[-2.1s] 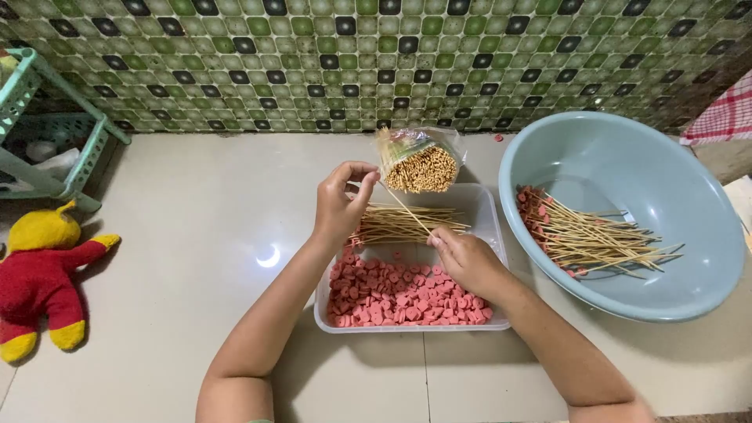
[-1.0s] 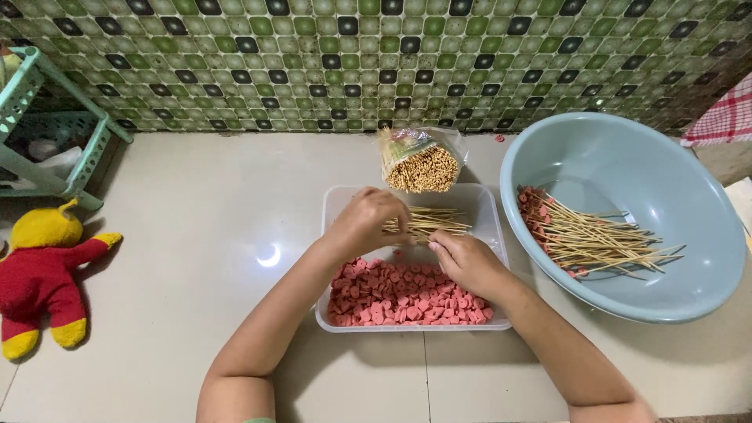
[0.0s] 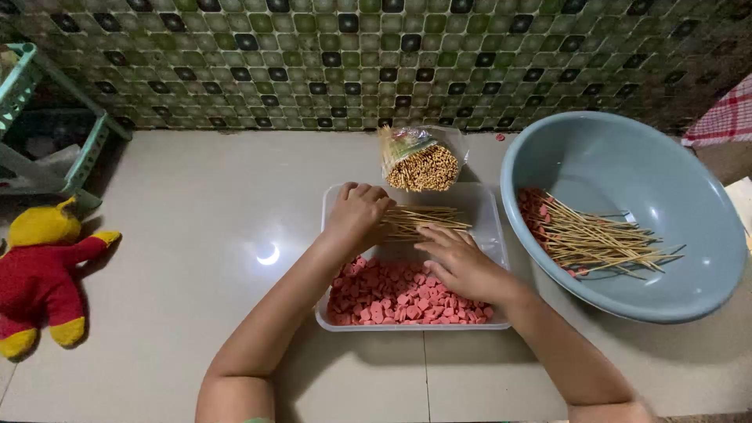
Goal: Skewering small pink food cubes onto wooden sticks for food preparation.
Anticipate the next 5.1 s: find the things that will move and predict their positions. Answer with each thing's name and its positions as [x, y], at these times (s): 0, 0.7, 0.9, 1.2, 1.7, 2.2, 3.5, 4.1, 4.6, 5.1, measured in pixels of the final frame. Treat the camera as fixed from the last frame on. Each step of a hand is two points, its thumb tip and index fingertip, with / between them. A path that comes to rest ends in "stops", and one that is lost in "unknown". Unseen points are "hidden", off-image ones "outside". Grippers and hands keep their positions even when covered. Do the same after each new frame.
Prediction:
thin wooden skewer: hidden hidden hidden [419, 215] [421, 233] stops
left hand: [388, 230]/[388, 206] [394, 219]/[404, 195] [400, 215]/[409, 200] [416, 240]/[420, 227] [433, 307]/[433, 297] [420, 306]/[422, 290] [398, 323]/[403, 310] [397, 313]/[405, 310] [391, 302]/[412, 294] [392, 299]/[422, 293]
right hand: [429, 262]/[416, 250] [427, 265]/[424, 252] [431, 256]/[425, 246] [442, 232]/[426, 215] [431, 260]/[428, 208] [440, 270]/[430, 256] stops

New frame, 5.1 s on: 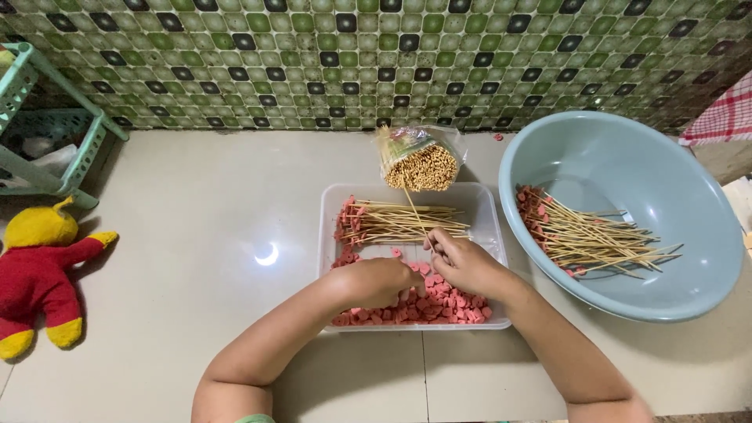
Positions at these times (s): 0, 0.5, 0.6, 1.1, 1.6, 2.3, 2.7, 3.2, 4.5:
left hand: [390, 295]/[419, 289] [398, 294]/[421, 279] [400, 285]/[419, 271] [398, 242]/[399, 237] [385, 195]/[391, 177] [384, 188]/[384, 171] [391, 189]/[387, 174] [390, 196]/[395, 176] [375, 228]/[381, 216]
right hand: [436, 262]/[428, 248] [435, 258]/[429, 251] [435, 257]/[428, 252] [431, 257]/[427, 258] [432, 256]/[429, 261] [430, 254]/[432, 262] [430, 252]/[433, 261] [434, 249]/[433, 258] [430, 253]/[422, 222]

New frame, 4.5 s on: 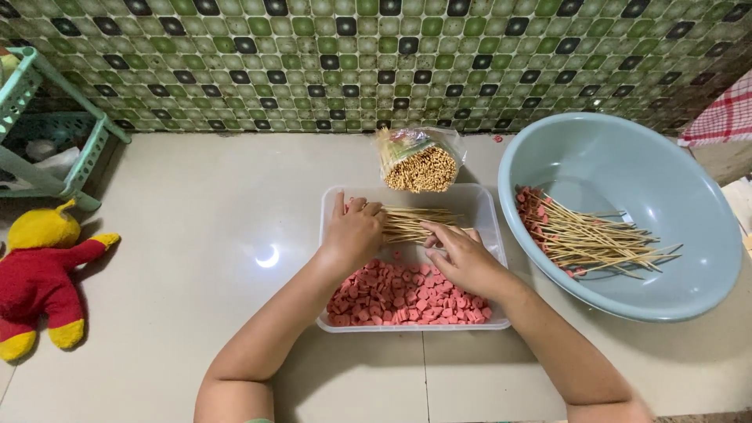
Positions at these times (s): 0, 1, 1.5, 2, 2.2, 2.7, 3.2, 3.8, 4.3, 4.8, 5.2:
thin wooden skewer: hidden hidden hidden [429, 208] [436, 218] [427, 215] [426, 219] [409, 225] stops
left hand: [375, 230]/[381, 218] [392, 225]/[401, 194] [391, 226]/[402, 195] [414, 232]/[426, 214] [430, 259]/[439, 242] [433, 291]/[451, 261] [402, 304]/[405, 286] [397, 309]/[403, 295] [389, 294]/[394, 291] [388, 294]/[392, 296] [405, 289]/[417, 278]
right hand: [430, 255]/[421, 224] [431, 257]/[421, 232] [432, 258]/[422, 233] [435, 241]/[426, 236] [442, 238]/[423, 210] [435, 236]/[427, 205] [441, 243]/[425, 215] [434, 265]/[426, 261] [434, 266]/[426, 261] [436, 267]/[427, 262] [437, 260]/[427, 256]

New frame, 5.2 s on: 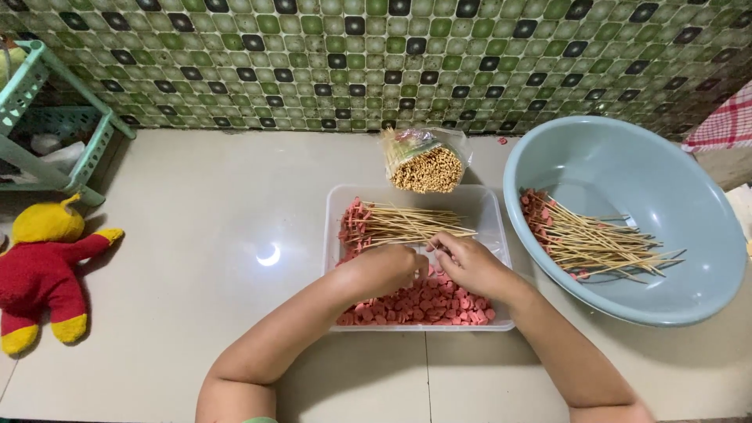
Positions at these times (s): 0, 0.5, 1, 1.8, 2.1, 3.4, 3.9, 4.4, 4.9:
thin wooden skewer: [415, 223] [423, 218] [420, 211] [414, 207] [414, 208] [419, 214] hidden hidden hidden
small pink food piece: hidden [417, 268] [383, 177] [377, 167] [375, 167] hidden hidden hidden hidden
left hand: [408, 285]/[420, 275] [405, 270]/[423, 259] [388, 181]/[376, 155] [372, 170]/[355, 138] [370, 169]/[354, 136] [385, 182]/[392, 164] [379, 213]/[375, 214] [383, 205]/[383, 196] [392, 214]/[405, 190]
right hand: [440, 257]/[430, 253] [445, 248]/[431, 237] [443, 236]/[433, 235] [443, 237]/[433, 235] [444, 236]/[433, 237] [444, 237]/[432, 239] [440, 241]/[430, 215] [434, 247]/[422, 220] [434, 247]/[422, 222]

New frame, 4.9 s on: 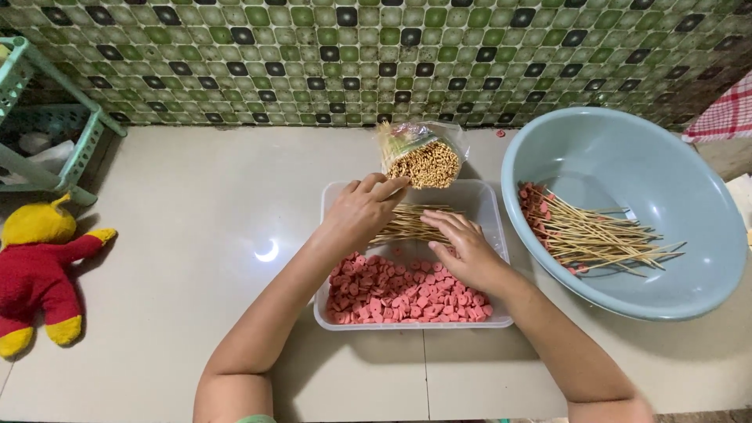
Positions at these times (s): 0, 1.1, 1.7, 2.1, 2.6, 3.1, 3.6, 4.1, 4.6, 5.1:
thin wooden skewer: hidden hidden hidden [419, 211] [420, 221] [420, 229] [424, 227] [422, 231] [416, 228] [414, 233]
left hand: [389, 212]/[402, 188] [399, 192]/[409, 188] [399, 199]/[405, 197] [420, 231]/[420, 226] [422, 247]/[423, 246] [431, 298]/[431, 298] [416, 302]/[414, 283] [407, 316]/[414, 299] [400, 301]/[406, 292] [400, 302]/[400, 294]
right hand: [432, 245]/[419, 220] [435, 250]/[431, 242] [432, 248]/[423, 229] [448, 230]/[427, 215] [448, 227]/[429, 212] [428, 253]/[415, 245] [444, 264]/[423, 221] [442, 252]/[427, 242] [439, 248]/[427, 239] [438, 253]/[426, 245]

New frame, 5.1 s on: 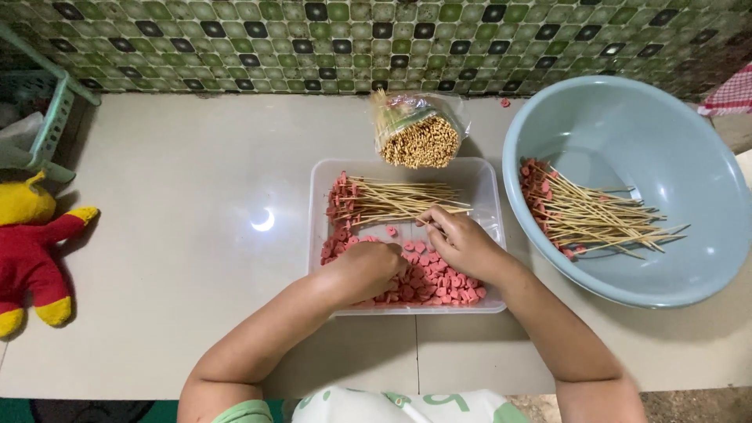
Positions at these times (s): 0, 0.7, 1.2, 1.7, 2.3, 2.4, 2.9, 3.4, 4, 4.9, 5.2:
small pink food piece: hidden hidden [393, 218] [366, 169] [369, 171] [372, 172] hidden hidden hidden hidden hidden
left hand: [391, 280]/[391, 271] [402, 286]/[403, 272] [391, 220]/[398, 214] [368, 178]/[365, 160] [368, 182]/[369, 163] [365, 186]/[371, 162] [385, 205]/[386, 203] [360, 197]/[372, 190] [373, 204]/[379, 189] [404, 147]/[400, 150] [426, 164]/[423, 164]
right hand: [430, 232]/[418, 223] [429, 228]/[416, 222] [429, 219]/[420, 225] [433, 220]/[420, 222] [434, 219]/[420, 223] [435, 219]/[421, 223] [432, 220]/[419, 221] [428, 225]/[416, 200] [424, 235]/[414, 216] [423, 232]/[428, 227] [432, 211]/[423, 211]

